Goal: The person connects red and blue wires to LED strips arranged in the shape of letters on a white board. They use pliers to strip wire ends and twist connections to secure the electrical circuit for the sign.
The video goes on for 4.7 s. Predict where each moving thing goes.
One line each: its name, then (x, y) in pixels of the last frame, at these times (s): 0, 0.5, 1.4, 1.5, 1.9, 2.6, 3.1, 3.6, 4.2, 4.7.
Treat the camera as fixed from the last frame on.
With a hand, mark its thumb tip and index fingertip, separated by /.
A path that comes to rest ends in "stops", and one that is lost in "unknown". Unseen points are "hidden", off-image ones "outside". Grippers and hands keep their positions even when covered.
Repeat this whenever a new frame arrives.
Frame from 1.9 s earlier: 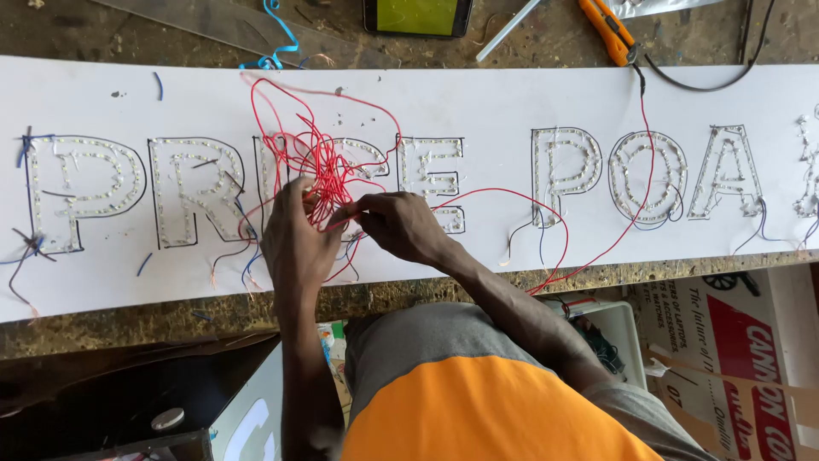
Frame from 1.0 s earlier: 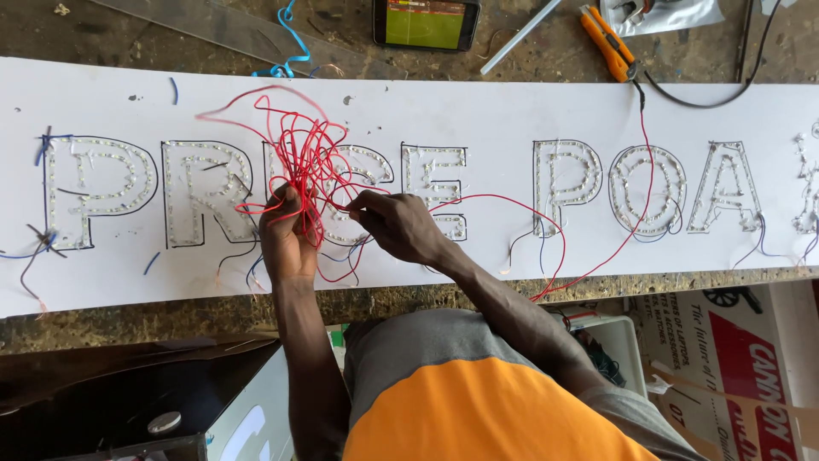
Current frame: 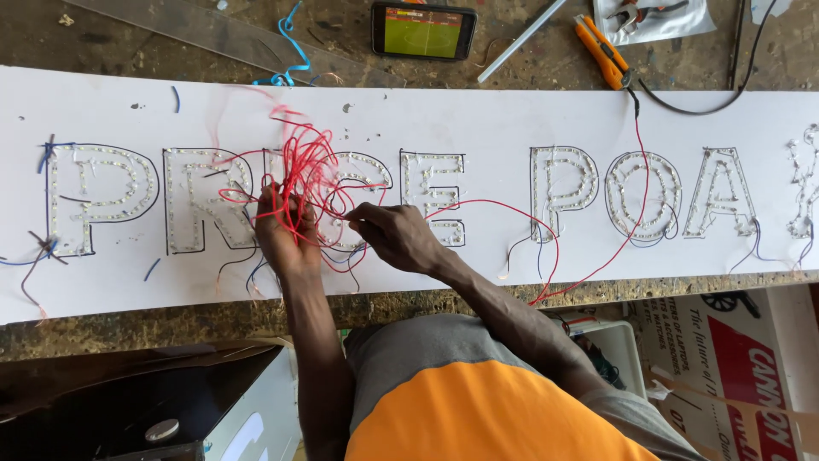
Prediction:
tangled red wire: (305, 173) (313, 179) (303, 179) (304, 180) (304, 182) (300, 184) (299, 191) (261, 192) (190, 181) (280, 166)
left hand: (267, 191)/(278, 191) (281, 195)/(230, 185) (330, 207)/(305, 179) (338, 217)/(312, 177) (343, 214)/(304, 173) (299, 213)/(285, 190) (304, 203)/(287, 196) (253, 192)/(224, 188) (178, 204)/(164, 205) (270, 185)/(252, 173)
right hand: (354, 225)/(354, 225) (366, 218)/(363, 215) (359, 231)/(347, 223) (358, 231)/(346, 224) (359, 235)/(346, 226) (357, 234)/(347, 232) (353, 235)/(350, 231) (352, 233)/(347, 229) (453, 234)/(443, 243) (366, 210)/(365, 212)

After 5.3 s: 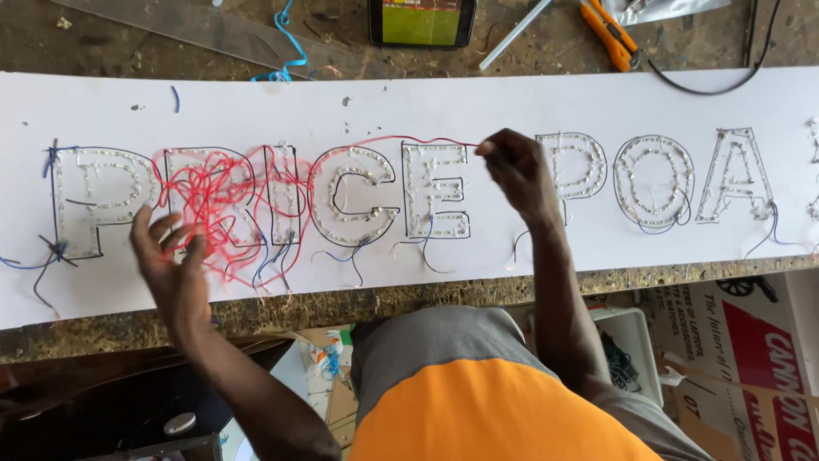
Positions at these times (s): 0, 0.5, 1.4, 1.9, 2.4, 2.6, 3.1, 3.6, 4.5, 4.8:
tangled red wire: (215, 202) (234, 197) (192, 191) (209, 191) (261, 159) (258, 145) (277, 129) (267, 153) (297, 127) (292, 126)
left hand: (199, 236)/(148, 208) (369, 180)/(384, 158) (250, 154)/(264, 146) (276, 167)/(301, 161) (309, 175)/(336, 178) (221, 177)/(244, 159) (380, 169)/(394, 183) (384, 164)/(408, 169) (308, 168)/(306, 159) (326, 155)/(305, 137)
right hand: (479, 152)/(479, 159) (405, 185)/(404, 208) (408, 234)/(410, 252) (434, 202)/(419, 197) (383, 206)/(369, 208) (427, 209)/(415, 217) (420, 209)/(410, 220) (409, 213)/(410, 224) (446, 193)/(434, 198) (429, 190)/(418, 173)

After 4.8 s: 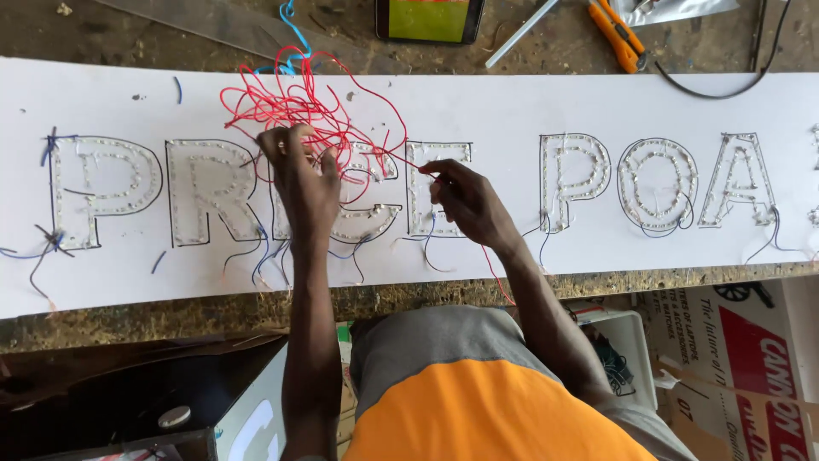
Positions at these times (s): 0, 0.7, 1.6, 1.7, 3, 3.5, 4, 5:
tangled red wire: (297, 122) (362, 128) (328, 126) (329, 130) (239, 130) (282, 111) (294, 116) (222, 128)
left hand: (330, 152)/(310, 133) (370, 199)/(379, 188) (357, 160)/(362, 141) (368, 154)/(365, 119) (393, 182)/(388, 161) (380, 208)/(394, 208) (191, 176)/(200, 173) (365, 218)/(378, 217)
right hand: (434, 191)/(423, 172) (431, 145)/(424, 139) (402, 190)/(395, 189) (401, 196)/(399, 194) (430, 168)/(429, 172) (434, 162)/(431, 149) (462, 183)/(454, 186) (411, 186)/(402, 185)

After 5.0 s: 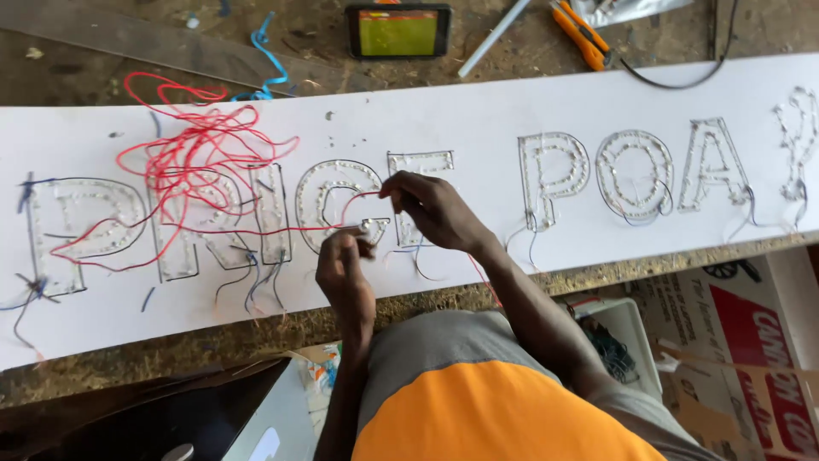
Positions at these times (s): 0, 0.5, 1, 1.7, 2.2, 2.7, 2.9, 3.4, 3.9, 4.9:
tangled red wire: (198, 156) (186, 150) (190, 142) (242, 137) (251, 143) (308, 138) (309, 129) (275, 130) (265, 129) (216, 159)
left hand: (351, 232)/(363, 229) (246, 194)/(267, 180) (187, 206)/(210, 192) (240, 197)/(259, 188) (226, 202)/(243, 191) (279, 185)/(300, 178) (282, 179)/(297, 171) (258, 180)/(273, 172) (246, 182)/(259, 168) (232, 195)/(243, 204)
right hand: (393, 196)/(384, 196) (355, 237)/(347, 238) (423, 228)/(418, 233) (368, 223)/(360, 226) (429, 207)/(406, 203) (365, 216)/(362, 220) (377, 217)/(373, 219) (399, 218)/(393, 221) (417, 223)/(411, 223) (391, 231)/(381, 237)

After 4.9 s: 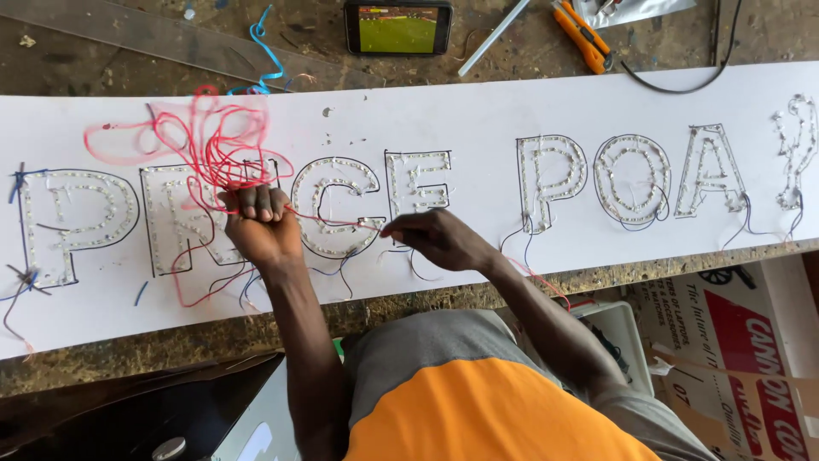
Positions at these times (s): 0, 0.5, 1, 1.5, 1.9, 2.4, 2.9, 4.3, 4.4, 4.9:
tangled red wire: (220, 156) (238, 162) (255, 161) (276, 145) (258, 155) (260, 156) (264, 159) (280, 155) (281, 154) (306, 148)
left hand: (234, 191)/(245, 201) (237, 196)/(253, 212) (263, 196)/(277, 205) (269, 176)/(281, 179) (263, 195)/(269, 203) (270, 200)/(272, 216) (280, 187)/(277, 207) (297, 186)/(295, 201) (298, 187)/(295, 202) (303, 161)/(318, 193)
right hand: (392, 233)/(382, 238) (420, 217)/(409, 224) (390, 224)/(383, 222) (363, 216)/(360, 222) (360, 227)/(357, 234) (361, 228)/(360, 235) (376, 231)/(378, 239) (382, 230)/(388, 242) (383, 230)/(388, 241) (360, 221)/(360, 227)

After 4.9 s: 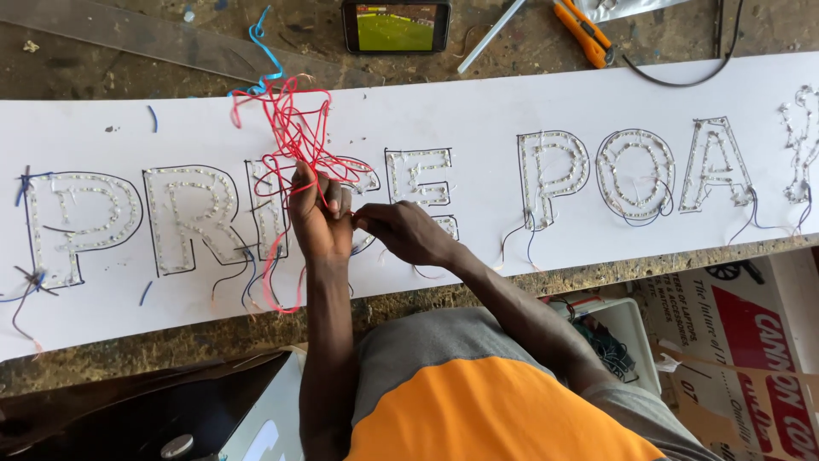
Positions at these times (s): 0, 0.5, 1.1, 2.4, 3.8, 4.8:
tangled red wire: (303, 147) (308, 151) (310, 153) (307, 155) (304, 149) (124, 163)
left hand: (300, 160)/(316, 192) (309, 169)/(314, 190) (309, 174)/(313, 199) (308, 176)/(312, 198) (294, 164)/(307, 188) (147, 164)/(129, 159)
right hand: (360, 219)/(359, 225) (360, 229)/(358, 235) (358, 232)/(360, 239) (355, 234)/(363, 243) (352, 229)/(356, 238) (489, 185)/(486, 200)

